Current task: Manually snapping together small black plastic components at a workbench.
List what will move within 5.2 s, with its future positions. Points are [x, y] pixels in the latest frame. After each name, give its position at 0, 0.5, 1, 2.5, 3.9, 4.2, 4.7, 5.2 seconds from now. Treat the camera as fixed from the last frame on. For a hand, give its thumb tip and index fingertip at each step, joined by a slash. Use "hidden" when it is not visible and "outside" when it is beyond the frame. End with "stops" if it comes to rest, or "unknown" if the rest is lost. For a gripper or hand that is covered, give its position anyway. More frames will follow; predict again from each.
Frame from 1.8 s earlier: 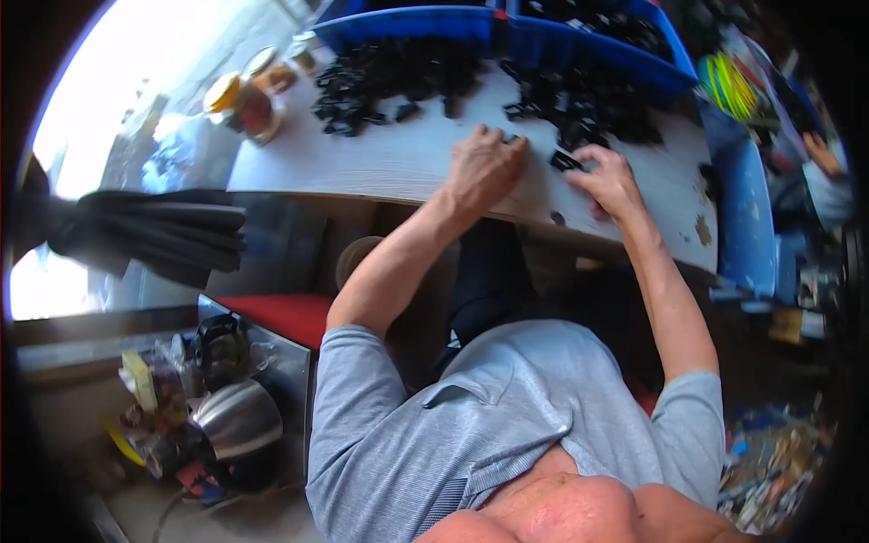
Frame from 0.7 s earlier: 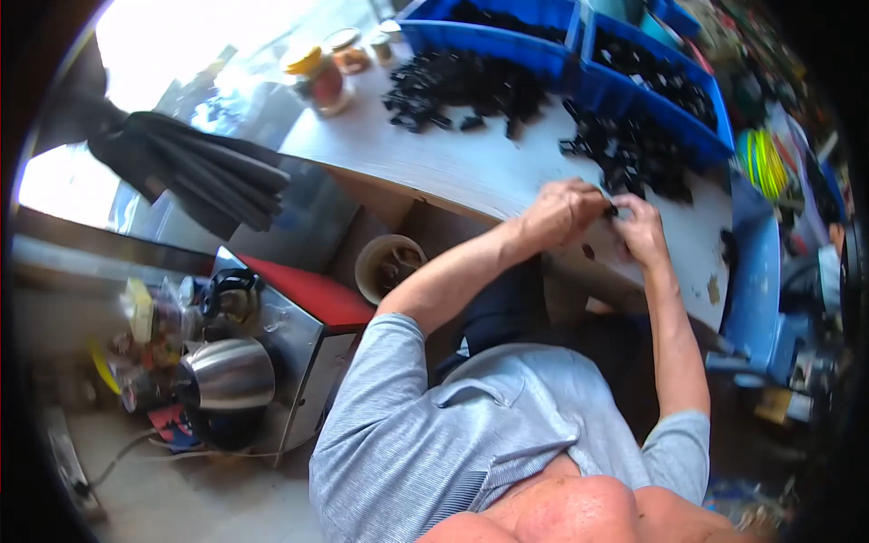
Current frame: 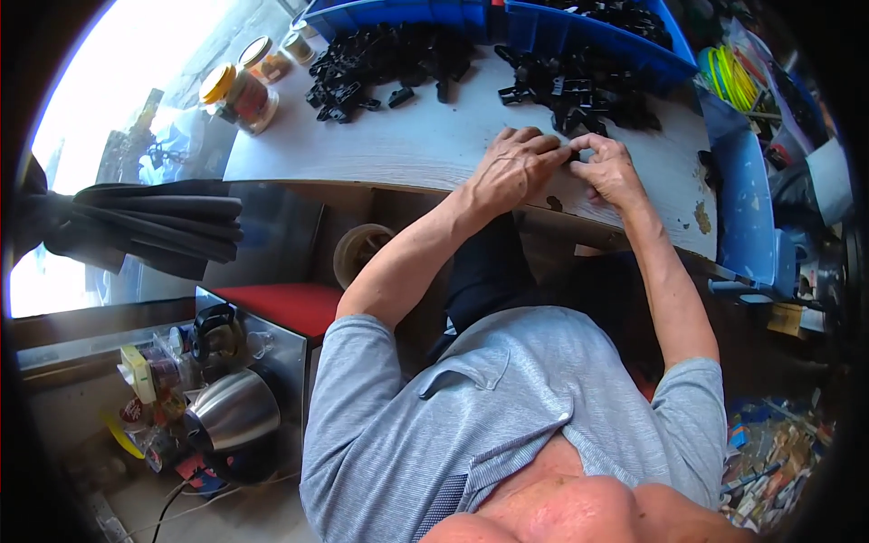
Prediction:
small black plastic insert: [572, 153] [686, 147] hidden hidden hidden hidden hidden hidden
black plastic clip housing: [577, 155] [688, 151] hidden hidden hidden hidden hidden hidden
small black plastic insert: hidden hidden [449, 100] [602, 156] hidden hidden hidden hidden
black plastic clip housing: hidden [593, 128] [593, 128] [607, 159] hidden hidden hidden hidden
small black plastic insert: hidden hidden hidden [395, 94] [459, 107] [464, 108] [456, 110] [466, 110]
black plastic clip housing: hidden hidden hidden hidden [650, 123] [652, 128] [624, 163] [584, 161]
left hand: [548, 170]/[566, 150] [440, 94]/[433, 88] [447, 94]/[447, 81] [582, 165]/[600, 149] [451, 109]/[458, 96] [460, 118]/[465, 99] [599, 169]/[613, 147] [494, 121]/[512, 99]
right hand: [571, 166]/[571, 152] [689, 148]/[692, 150] [603, 138]/[613, 132] [601, 169]/[596, 152] [648, 134]/[656, 114] [645, 133]/[651, 124] [636, 162]/[640, 177] [617, 159]/[620, 159]

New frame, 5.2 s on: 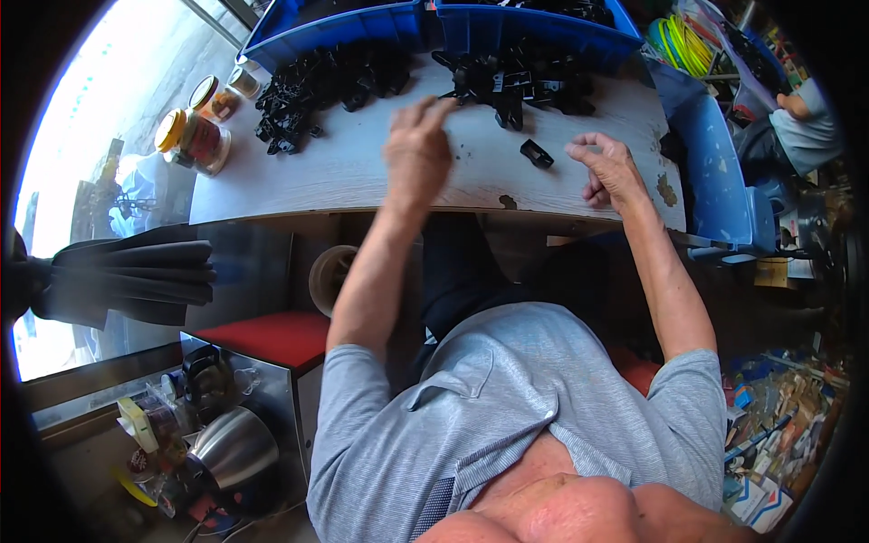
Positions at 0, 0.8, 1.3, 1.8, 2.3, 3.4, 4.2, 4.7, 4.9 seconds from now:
small black plastic insert: [410, 122] [426, 119] [529, 150] [542, 156] [543, 158] hidden hidden hidden hidden
small black plastic insert: hidden hidden hidden hidden hidden [377, 106] [481, 145] [502, 148] [549, 147]
black plastic clip housing: hidden hidden hidden hidden hidden hidden [590, 133] [590, 147] [559, 164]
left hand: [439, 128]/[453, 104] [417, 128]/[423, 106] [510, 159]/[524, 139] [519, 172]/[546, 146] [512, 185]/[543, 148] [379, 112]/[372, 108] [472, 154]/[472, 137] [498, 158]/[500, 139] [531, 153]/[542, 138]
right hand: [568, 146]/[573, 145] [537, 161]/[545, 154] [532, 166]/[533, 154] [536, 170]/[538, 158] [534, 171]/[535, 157] [584, 106]/[590, 108] [584, 139]/[599, 132] [587, 157]/[595, 154] [563, 174]/[568, 164]

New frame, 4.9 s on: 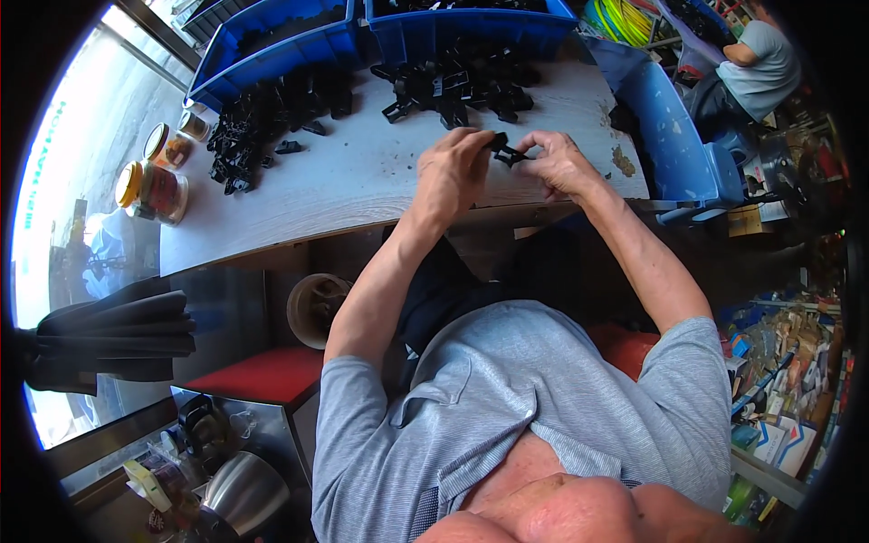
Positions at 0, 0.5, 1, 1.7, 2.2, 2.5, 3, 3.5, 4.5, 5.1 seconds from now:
small black plastic insert: [497, 141] [507, 155] [511, 156] [593, 100] [593, 100] [593, 100] [593, 100] [593, 100] hidden hidden
black plastic clip housing: [511, 156] [515, 157] [518, 156] [598, 102] [598, 102] [598, 102] [598, 102] [598, 102] hidden hidden
small black plastic insert: [288, 148] [288, 148] [288, 148] [341, 137] [362, 140] [389, 147] [457, 139] [497, 145] hidden hidden
black plastic clip housing: hidden hidden hidden hidden [506, 114] [500, 130] [490, 144] [504, 147] hidden hidden
small black plastic insert: hidden hidden hidden hidden hidden hidden hidden hidden [319, 124] [373, 127]
left hand: [481, 151]/[489, 134] [494, 163]/[511, 143] [492, 171]/[504, 147] [343, 160]/[346, 143] [359, 147]/[352, 146] [383, 159]/[379, 143] [448, 150]/[453, 130] [481, 162]/[496, 139] [322, 126]/[316, 120] [377, 140]/[370, 122]
right hand: [517, 166]/[520, 155] [516, 166]/[513, 152] [518, 166]/[515, 156] [557, 108]/[561, 111] [502, 119]/[508, 121] [507, 132]/[515, 124] [499, 152]/[499, 136] [499, 157]/[494, 144] [551, 105]/[558, 92] [520, 122]/[531, 123]

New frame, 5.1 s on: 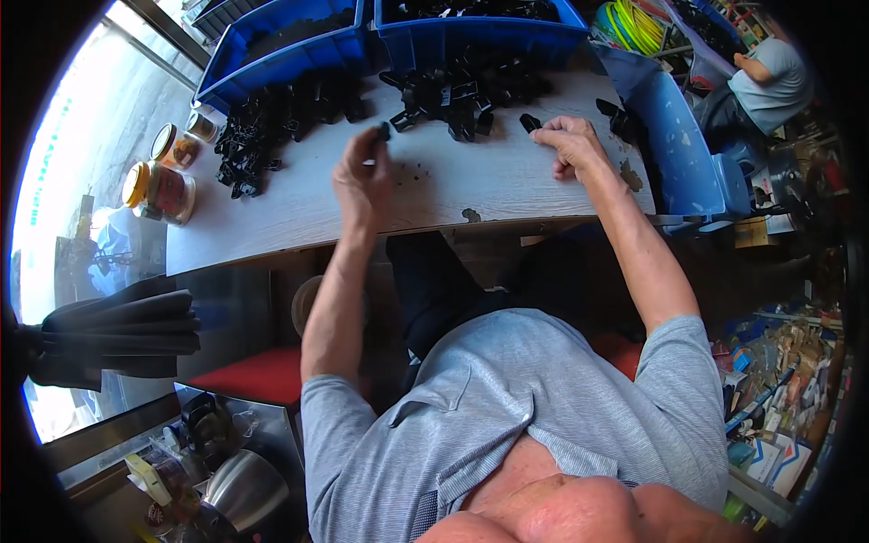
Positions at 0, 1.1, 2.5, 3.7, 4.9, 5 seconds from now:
small black plastic insert: [382, 133] [484, 152] hidden hidden hidden hidden
black plastic clip housing: [531, 124] [490, 154] hidden hidden hidden hidden
small black plastic insert: hidden hidden [377, 120] [389, 130] [481, 149] [483, 151]
black plastic clip housing: hidden hidden hidden [492, 135] [489, 154] [491, 155]
left hand: [386, 146]/[379, 127] [467, 167]/[482, 148] [367, 137]/[371, 120] [378, 140]/[379, 123] [464, 162]/[480, 140] [464, 163]/[481, 141]
right hand: [530, 132]/[542, 133] [487, 168]/[484, 146] [577, 124]/[582, 115] [496, 143]/[501, 125] [496, 163]/[487, 145] [495, 164]/[486, 146]

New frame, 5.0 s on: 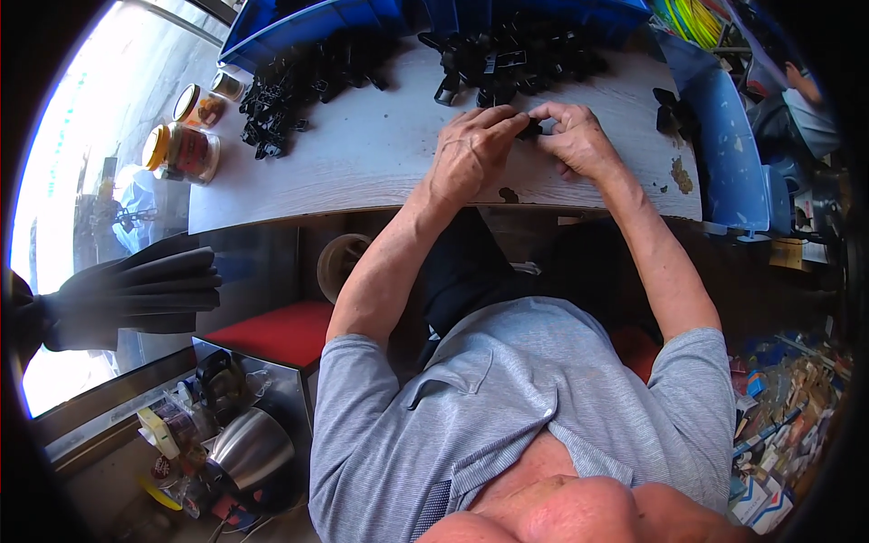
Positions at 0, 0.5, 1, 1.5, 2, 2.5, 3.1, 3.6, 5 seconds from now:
small black plastic insert: [525, 126] [539, 131] [517, 130] [655, 108] hidden hidden hidden hidden hidden
black plastic clip housing: [534, 132] [544, 132] [527, 130] [658, 114] hidden hidden hidden hidden hidden
small black plastic insert: hidden hidden hidden [394, 89] [418, 105] [429, 105] [520, 108] [531, 117] [664, 124]
black plastic clip housing: hidden hidden hidden hidden hidden [534, 92] [535, 115] [537, 122] [667, 128]
left hand: [504, 137]/[524, 116] [513, 145]/[538, 124] [462, 116]/[471, 87] [390, 115]/[402, 90] [404, 115]/[413, 94] [418, 122]/[423, 98] [516, 121]/[511, 98] [520, 131]/[525, 112] [388, 85]/[388, 72]
right hand: [537, 141]/[530, 121] [538, 143]/[529, 127] [530, 141]/[532, 128] [650, 101]/[653, 100] [557, 94]/[561, 76] [535, 99]/[545, 96] [540, 116]/[542, 118] [535, 128]/[533, 107] [661, 110]/[666, 110]

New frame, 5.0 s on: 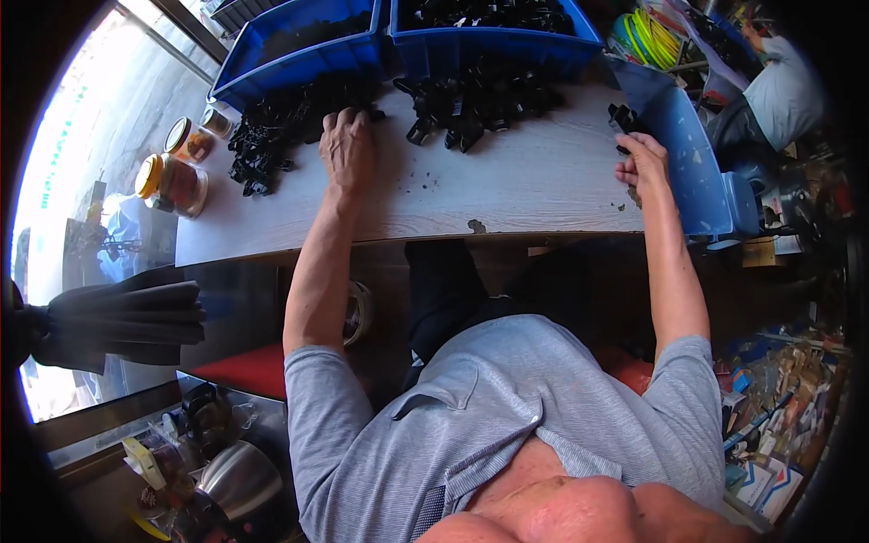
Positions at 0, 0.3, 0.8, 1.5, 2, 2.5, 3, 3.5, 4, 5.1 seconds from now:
small black plastic insert: [622, 148] [643, 151] [640, 152] hidden hidden hidden hidden hidden hidden hidden
black plastic clip housing: [625, 151] [647, 153] [643, 154] hidden hidden hidden hidden hidden hidden hidden
small black plastic insert: [375, 115] [377, 125] [389, 120] [475, 132] [493, 142] [477, 161] [487, 163] [520, 142] hidden hidden
black plastic clip housing: hidden hidden [547, 114] [521, 128] [500, 148] [484, 164] [492, 164] [525, 145] hidden hidden
small black plastic insert: hidden hidden hidden hidden hidden hidden hidden [373, 109] [393, 129] [394, 124]
left hand: [367, 128]/[367, 114] [373, 132]/[366, 125] [388, 134]/[384, 116] [465, 143]/[465, 129] [481, 152]/[485, 136] [464, 169]/[476, 153] [466, 184]/[484, 158] [368, 120]/[371, 107] [394, 138]/[384, 126] [390, 135]/[387, 118]
right hand: [618, 135]/[624, 134] [648, 133]/[656, 135] [535, 125]/[543, 105] [520, 136]/[528, 139] [496, 156]/[496, 146] [488, 174]/[482, 154] [487, 176]/[483, 161] [528, 150]/[534, 147] [585, 116]/[594, 107] [541, 121]/[551, 121]

